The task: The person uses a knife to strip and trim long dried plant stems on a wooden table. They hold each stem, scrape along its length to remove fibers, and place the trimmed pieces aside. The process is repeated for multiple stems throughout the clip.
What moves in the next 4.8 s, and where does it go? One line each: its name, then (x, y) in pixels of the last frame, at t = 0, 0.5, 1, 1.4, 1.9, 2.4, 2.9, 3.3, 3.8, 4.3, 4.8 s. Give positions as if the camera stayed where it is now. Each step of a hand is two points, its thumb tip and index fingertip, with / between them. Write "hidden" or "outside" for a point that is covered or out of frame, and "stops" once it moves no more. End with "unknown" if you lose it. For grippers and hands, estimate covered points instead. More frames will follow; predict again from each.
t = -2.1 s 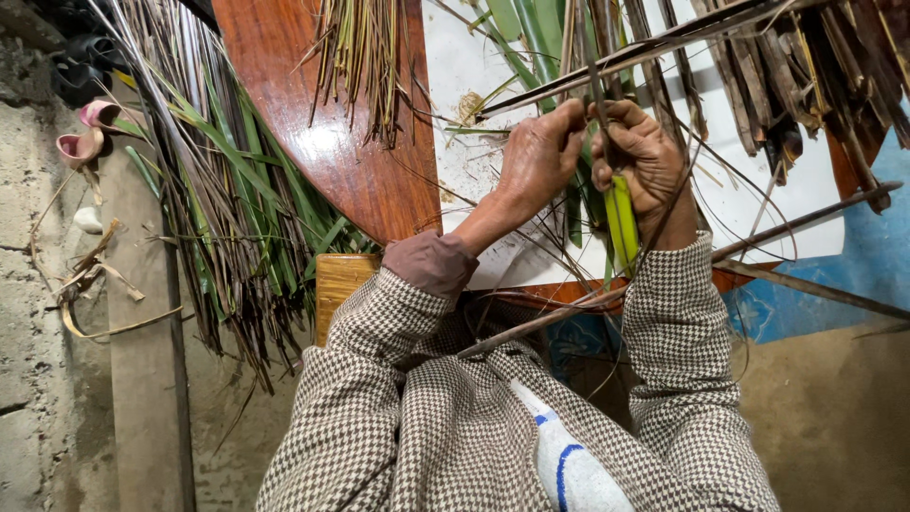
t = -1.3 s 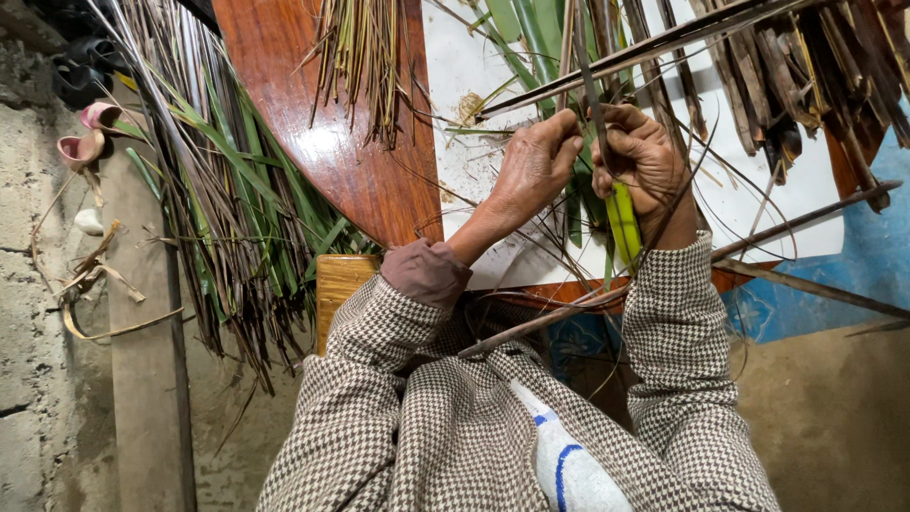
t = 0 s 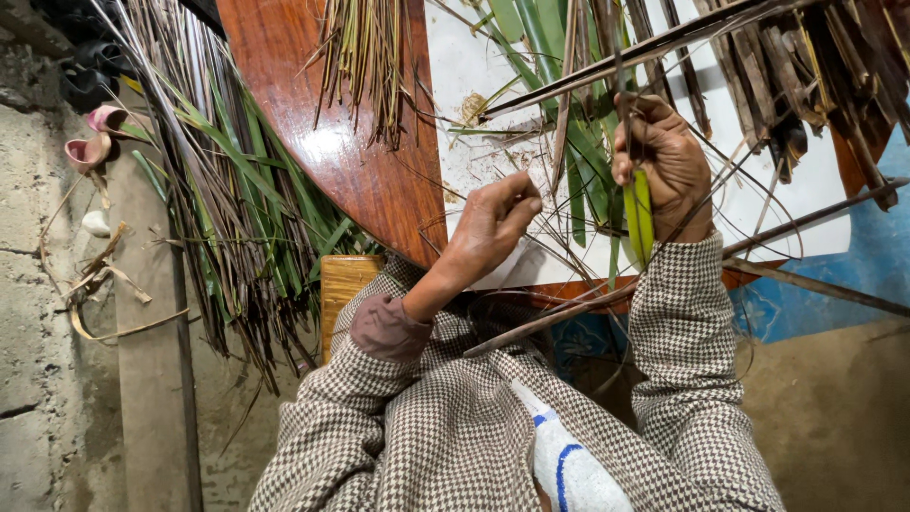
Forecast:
knife with lime-green handle: (633, 168) (666, 151) (615, 177) (685, 140) (634, 160) (613, 170) (657, 142) (642, 152) (618, 172) (666, 141) (662, 144)
thin yellowish leaf rib: (576, 149) (584, 118) (593, 87) (609, 112) (597, 114) (581, 118) (588, 120) (592, 119) (584, 123) (604, 125) (631, 109)
left hand: (541, 200)/(530, 219) (538, 159)/(539, 170) (591, 102)/(607, 100) (554, 147)/(556, 161) (573, 129)/(579, 144) (563, 127)/(566, 149) (539, 155)/(543, 171) (550, 147)/(554, 164) (559, 144)/(564, 152) (529, 178)/(532, 191) (540, 175)/(539, 182)
right hand: (629, 122)/(619, 99) (668, 98)/(662, 78) (607, 133)/(588, 98) (707, 86)/(710, 44) (638, 111)/(627, 68) (607, 121)/(584, 99) (670, 91)/(664, 62) (651, 100)/(645, 68) (612, 122)/(596, 101) (678, 90)/(676, 62) (672, 94)/(667, 70)

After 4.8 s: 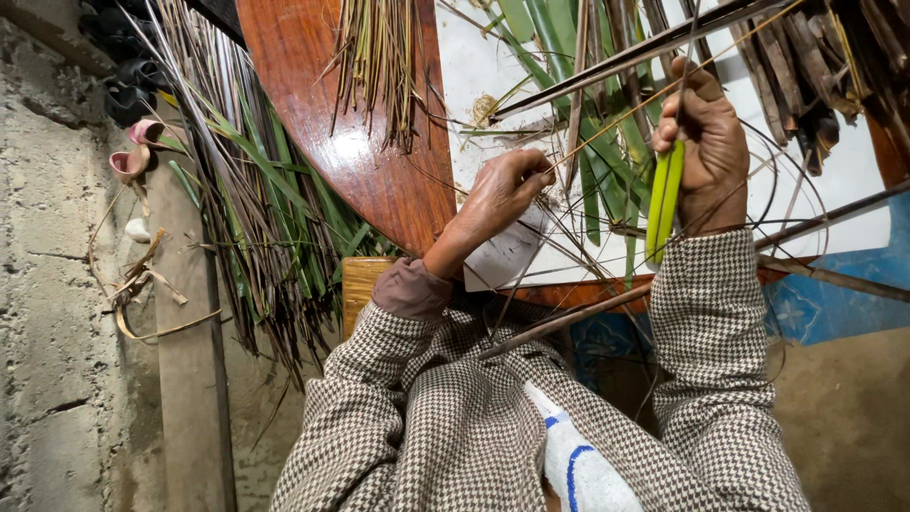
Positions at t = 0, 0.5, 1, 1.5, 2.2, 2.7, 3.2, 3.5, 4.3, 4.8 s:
knife with lime-green handle: (674, 139) (672, 143) (640, 164) (661, 155) (680, 150) (622, 171) (621, 167) (625, 165) (648, 153) (640, 155)
thin yellowish leaf rib: (640, 105) (574, 60) (573, 117) (560, 125) (572, 140) (537, 153) (511, 190) (505, 196) (465, 238) (490, 215)
left hand: (549, 175)/(548, 182) (501, 46)/(508, 33) (561, 127)/(568, 118) (567, 139)/(560, 140) (552, 143)/(542, 168) (563, 123)/(564, 133) (573, 144)/(572, 147) (571, 153)/(571, 157) (515, 210)/(512, 215) (535, 171)/(540, 177)
right hand: (683, 87)/(676, 63) (683, 88)/(673, 70) (637, 116)/(612, 88) (663, 101)/(647, 75) (696, 93)/(683, 60) (616, 129)/(598, 95) (611, 132)/(608, 107) (617, 128)/(612, 109) (646, 111)/(645, 97) (637, 116)/(635, 93)

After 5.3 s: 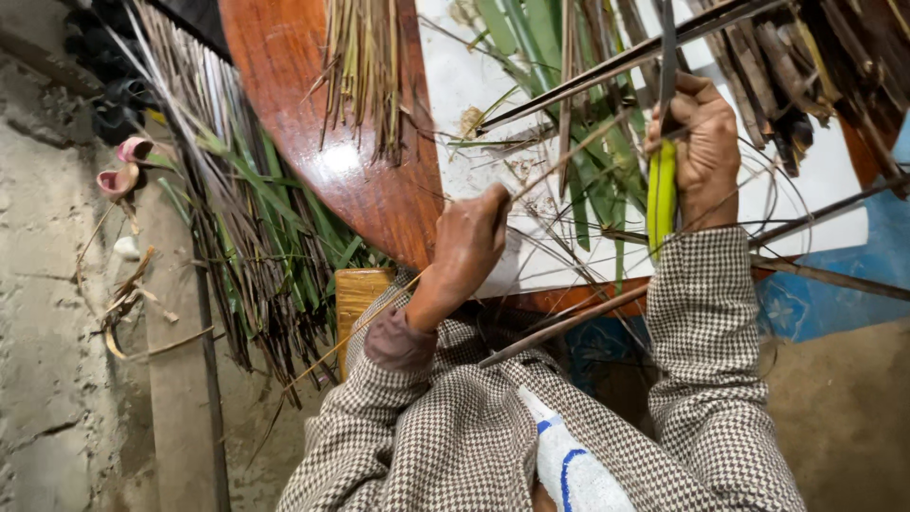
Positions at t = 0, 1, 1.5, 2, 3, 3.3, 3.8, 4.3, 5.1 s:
knife with lime-green handle: (664, 141) (604, 179) (627, 169) (651, 155) (621, 167) (637, 156) (641, 157) (630, 167) (603, 189)
thin yellowish leaf rib: (455, 242) (469, 220) (434, 250) (392, 280) (417, 259) (405, 264) (399, 283) (342, 251) (511, 51)
left hand: (508, 200)/(501, 209) (542, 163)/(544, 163) (528, 186)/(532, 189) (482, 224)/(482, 224) (534, 184)/(539, 179) (505, 202)/(502, 208) (497, 228)/(500, 226) (461, 196)/(480, 179) (530, 47)/(545, 25)
right hand: (662, 98)/(669, 75) (593, 143)/(587, 117) (618, 127)/(616, 113) (650, 111)/(643, 97) (611, 127)/(612, 110) (635, 115)/(634, 103) (635, 114)/(639, 99) (613, 134)/(601, 118) (590, 165)/(566, 134)

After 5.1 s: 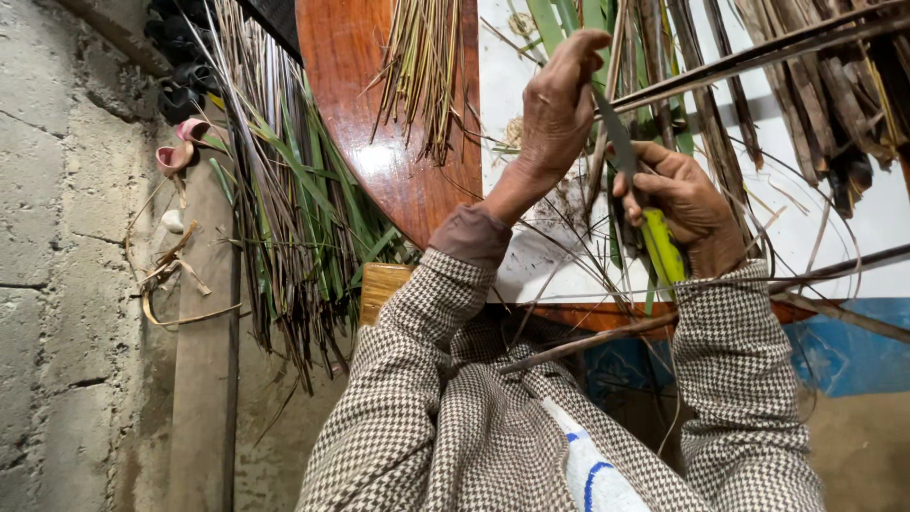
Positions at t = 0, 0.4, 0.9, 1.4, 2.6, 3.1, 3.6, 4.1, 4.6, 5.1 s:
knife with lime-green handle: (646, 206) (656, 199) (686, 173) (698, 169) (694, 158) (702, 155) (720, 163) (674, 200) (673, 222) (636, 241)
thin yellowish leaf rib: (569, 64) (465, 35) hidden hidden hidden hidden hidden hidden hidden hidden
long folded brown palm leaf: (614, 64) (614, 64) (614, 64) (614, 64) (614, 64) (616, 64) (640, 39) (687, 70) (666, 56) (703, 69)
dark split dried leaf strip: (711, 73) (711, 73) (711, 73) (728, 74) (736, 200) stops
left hand: (588, 61)/(605, 41) (480, 21)/(497, 21) (475, 51)/(469, 54) (585, 130)/(570, 138) (625, 260)/(620, 254) (613, 157)/(609, 151) (580, 143)/(590, 110) (578, 142)/(581, 138) (568, 119)/(570, 118) (582, 129)/(579, 128)
right hand: (635, 180)/(614, 149) (646, 170)/(635, 145) (700, 141)/(699, 118) (710, 144)/(708, 131) (664, 117)/(701, 83) (675, 127)/(699, 97) (729, 118)/(726, 105) (680, 156)/(670, 149) (671, 179)/(681, 126) (627, 197)/(625, 146)

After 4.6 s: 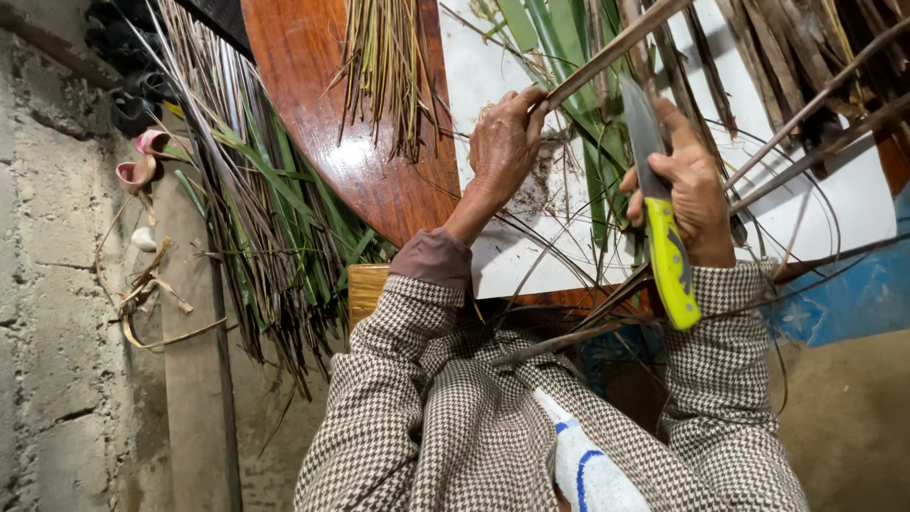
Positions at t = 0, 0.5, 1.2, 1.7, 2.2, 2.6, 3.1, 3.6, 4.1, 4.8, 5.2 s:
knife with lime-green handle: (658, 199) (623, 223) (618, 228) (608, 219) (610, 186) (598, 191) (591, 191) (603, 184) (646, 176) (615, 180) (631, 173)
long folded brown palm leaf: (640, 28) (681, 40) (680, 37) (653, 26) (698, 49) (708, 49) (721, 37) (746, 34) (699, 102) (612, 129) (527, 155)
dark split dried leaf strip: (746, 168) (746, 168) (746, 168) (746, 168) (746, 168) (746, 168) (739, 198) (750, 164) stops
long grey-brown dried leaf strip: (746, 201) (746, 201) (746, 201) (746, 201) (746, 201) (746, 201) (756, 253) (756, 182) stops
left hand: (543, 101)/(545, 99) (558, 110)/(555, 110) (553, 113)/(550, 122) (547, 120)/(543, 121) (579, 148)/(574, 147) (571, 147)/(572, 137) (567, 143)/(567, 136) (565, 135)/(566, 133) (447, 189)/(455, 189) (551, 154)/(562, 152) (458, 172)/(465, 177)
right hand: (653, 156)/(659, 100) (611, 179)/(605, 126) (604, 181)/(596, 132) (594, 174)/(589, 137) (596, 139)/(596, 123) (575, 157)/(575, 135) (616, 248)/(618, 244) (587, 145)/(592, 106) (643, 130)/(652, 131) (608, 136)/(612, 136) (632, 127)/(638, 128)

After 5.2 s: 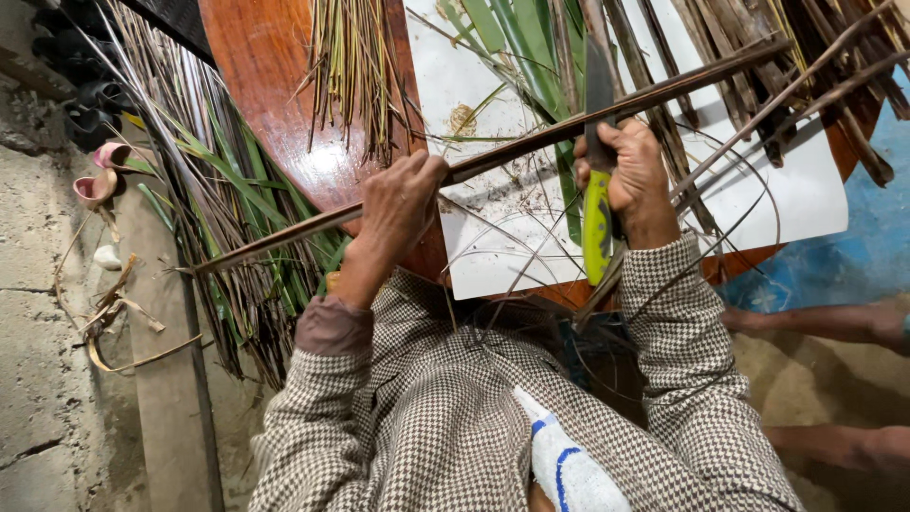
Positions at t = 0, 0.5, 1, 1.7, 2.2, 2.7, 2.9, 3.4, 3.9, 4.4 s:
knife with lime-green handle: (600, 169) (595, 167) (607, 171) (643, 170) (722, 154) (643, 154) (681, 172) (649, 191) (606, 159) (617, 161)
long folded brown palm leaf: (498, 156) (513, 153) (427, 208) (409, 222) (386, 226) (283, 239) (306, 188) (555, 101) (535, 98) (501, 98)
left hand: (431, 176)/(438, 180) (520, 154)/(527, 147) (441, 198)/(449, 197) (452, 202)/(461, 202) (433, 191)/(434, 193) (470, 183)/(480, 182) (493, 182)/(504, 175) (562, 119)/(568, 108) (532, 66)/(544, 81) (489, 126)/(511, 99)
right hand: (598, 125)/(604, 126) (596, 123)/(596, 126) (595, 128)/(602, 134) (636, 129)/(642, 130) (725, 101)/(705, 101) (628, 104)/(602, 87) (663, 124)/(634, 117) (633, 144)/(613, 143) (599, 114)/(580, 115) (612, 121)/(585, 101)

